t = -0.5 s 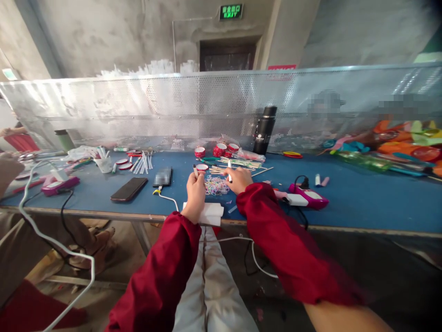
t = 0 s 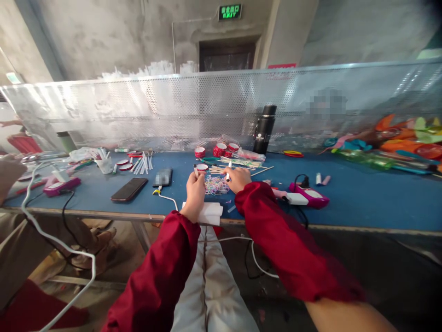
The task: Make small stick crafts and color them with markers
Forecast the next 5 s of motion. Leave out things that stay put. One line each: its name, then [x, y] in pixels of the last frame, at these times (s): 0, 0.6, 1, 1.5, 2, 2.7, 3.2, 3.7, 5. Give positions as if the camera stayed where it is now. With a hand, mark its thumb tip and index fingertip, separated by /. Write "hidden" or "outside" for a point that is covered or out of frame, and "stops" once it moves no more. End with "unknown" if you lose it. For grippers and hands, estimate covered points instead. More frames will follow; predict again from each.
left hand: [205, 173]/[205, 174] [216, 171]/[209, 177] [202, 166]/[199, 177] [205, 166]/[203, 176] [207, 166]/[201, 177] [207, 166]/[201, 178] [208, 165]/[202, 178] [208, 169]/[205, 173] [212, 171]/[207, 174]
right hand: [227, 178]/[223, 174] [212, 178]/[210, 171] [225, 170]/[221, 170] [221, 172]/[219, 174] [221, 168]/[222, 173] [218, 171]/[219, 171] [217, 171]/[219, 173] [226, 170]/[221, 167] [227, 178]/[233, 172]

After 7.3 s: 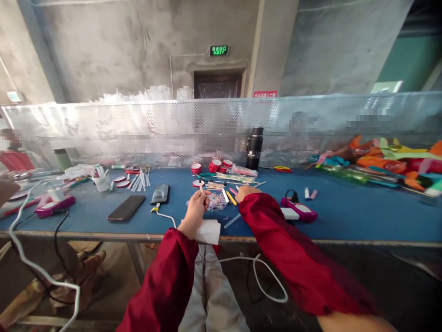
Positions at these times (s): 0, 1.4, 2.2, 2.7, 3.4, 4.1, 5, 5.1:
small craft stick with dark tip: [202, 188] [211, 194] stops
left hand: [209, 188]/[209, 194] [223, 198]/[218, 202] [225, 198]/[217, 205] stops
right hand: [237, 189]/[240, 194] [225, 191]/[226, 196] stops

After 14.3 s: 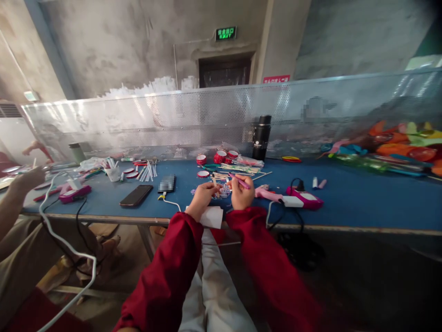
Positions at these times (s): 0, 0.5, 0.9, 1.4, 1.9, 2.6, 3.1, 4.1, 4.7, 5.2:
right hand: [234, 176]/[235, 178] [236, 176]/[237, 177] [234, 176]/[235, 186] [227, 179]/[229, 185] stops

